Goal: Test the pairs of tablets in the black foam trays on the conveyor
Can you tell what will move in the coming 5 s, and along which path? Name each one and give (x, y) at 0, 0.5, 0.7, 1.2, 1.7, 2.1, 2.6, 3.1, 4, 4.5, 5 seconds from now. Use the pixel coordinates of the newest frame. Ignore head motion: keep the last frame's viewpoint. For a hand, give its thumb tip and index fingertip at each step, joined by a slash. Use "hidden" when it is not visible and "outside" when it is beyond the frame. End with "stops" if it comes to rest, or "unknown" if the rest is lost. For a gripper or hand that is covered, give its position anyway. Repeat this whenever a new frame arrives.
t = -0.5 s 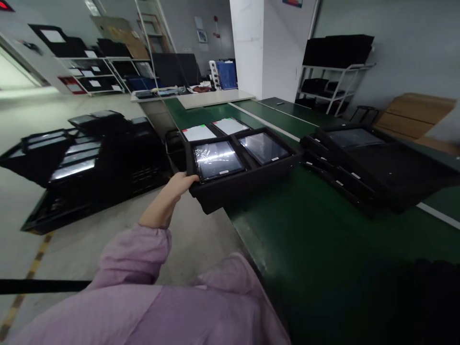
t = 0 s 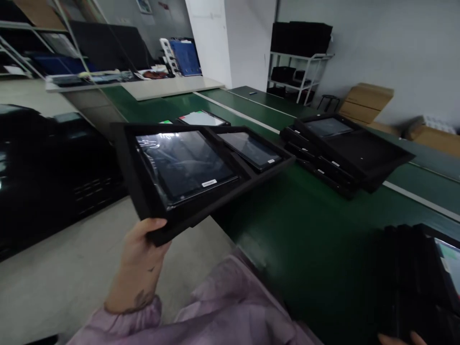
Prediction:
black foam tray with two tablets: (219, 160) (302, 243) (303, 245) (303, 247) (297, 243) (298, 244) (300, 246) (298, 245) (306, 237) (301, 242) (303, 240)
left hand: (165, 217)/(160, 190) (224, 231)/(236, 221) (250, 222)/(253, 203) (296, 228)/(299, 202) (301, 205)/(303, 189) (301, 206)/(303, 193) (300, 206)/(304, 192) (301, 206)/(303, 193) (261, 208)/(256, 192) (265, 209)/(258, 188) (263, 201)/(258, 189)

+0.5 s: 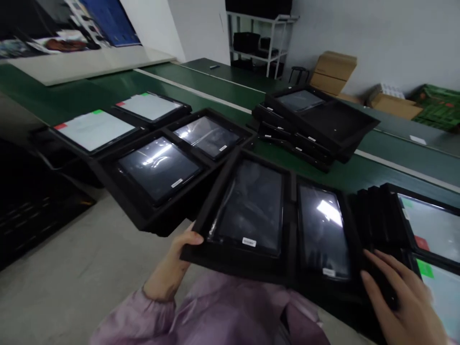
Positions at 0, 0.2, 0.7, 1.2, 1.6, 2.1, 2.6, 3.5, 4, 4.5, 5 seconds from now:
left hand: (204, 236)/(217, 220) (233, 218)/(233, 197) (282, 211)/(281, 186) (284, 187)/(284, 172) (283, 189)/(284, 175) (283, 189)/(285, 174) (284, 189)/(284, 175) (243, 200)/(236, 184) (248, 200)/(238, 179) (244, 192)/(237, 180) (244, 224)/(225, 193)
right hand: (367, 280)/(368, 256) (341, 256)/(346, 248) (340, 238)/(338, 228) (327, 214)/(332, 214) (331, 212)/(336, 207) (332, 212)/(336, 211) (334, 210)/(336, 212) (346, 243)/(338, 238) (340, 242)/(338, 230) (337, 253)/(328, 250) (337, 261)/(331, 252)

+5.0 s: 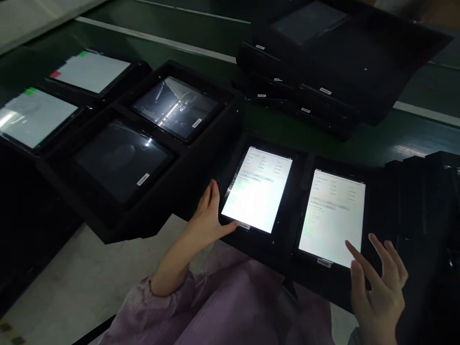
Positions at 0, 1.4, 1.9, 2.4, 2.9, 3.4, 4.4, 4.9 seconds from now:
left hand: (238, 215)/(213, 179) (228, 207)/(221, 174) (227, 206)/(222, 173) (224, 178)/(223, 161) (218, 168)/(219, 161) (219, 169)/(221, 162) (219, 169)/(222, 165) (225, 173)/(228, 164)
right hand: (349, 258)/(342, 245) (326, 258)/(315, 250) (327, 255)/(316, 249) (365, 224)/(355, 220) (363, 215)/(354, 212) (349, 221)/(337, 219) (352, 217)/(344, 212) (344, 214)/(335, 209)

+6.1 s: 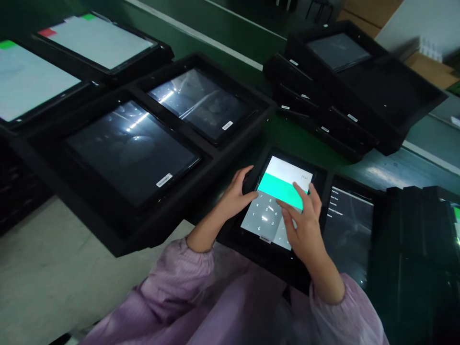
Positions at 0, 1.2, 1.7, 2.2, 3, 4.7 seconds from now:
left hand: (255, 193)/(253, 167) (254, 186)/(251, 167) (257, 178)/(253, 164) unknown
right hand: (286, 210)/(275, 201) (305, 205)/(295, 198) (354, 221)/(344, 212) (382, 232)/(363, 218) (343, 239)/(330, 226) (360, 240)/(341, 228)

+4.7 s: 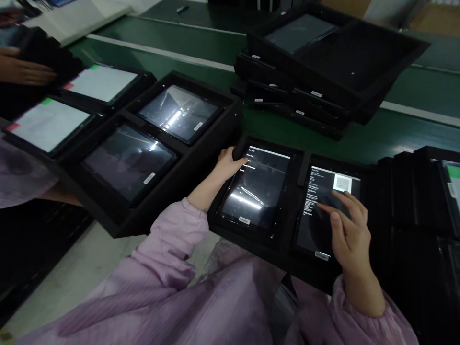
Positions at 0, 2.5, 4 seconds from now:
right hand: (333, 213)/(318, 205) (346, 198)/(335, 193) (340, 202)/(330, 195)

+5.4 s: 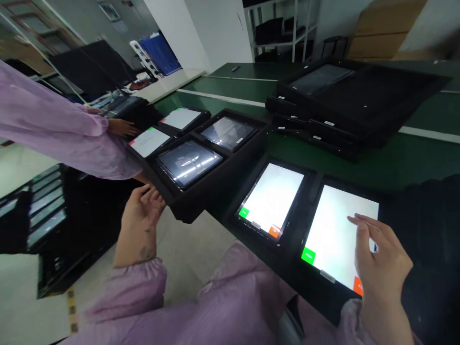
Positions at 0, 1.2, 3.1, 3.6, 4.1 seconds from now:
black foam tray with two tablets: (208, 148) (285, 225) (306, 213) (303, 207) (308, 217)
left hand: (153, 188)/(160, 187) (224, 180)/(225, 177) (309, 169)/(303, 149) (255, 186)/(248, 167) (254, 187)/(247, 168)
right hand: (361, 223)/(347, 218) (430, 291)/(432, 257) unknown

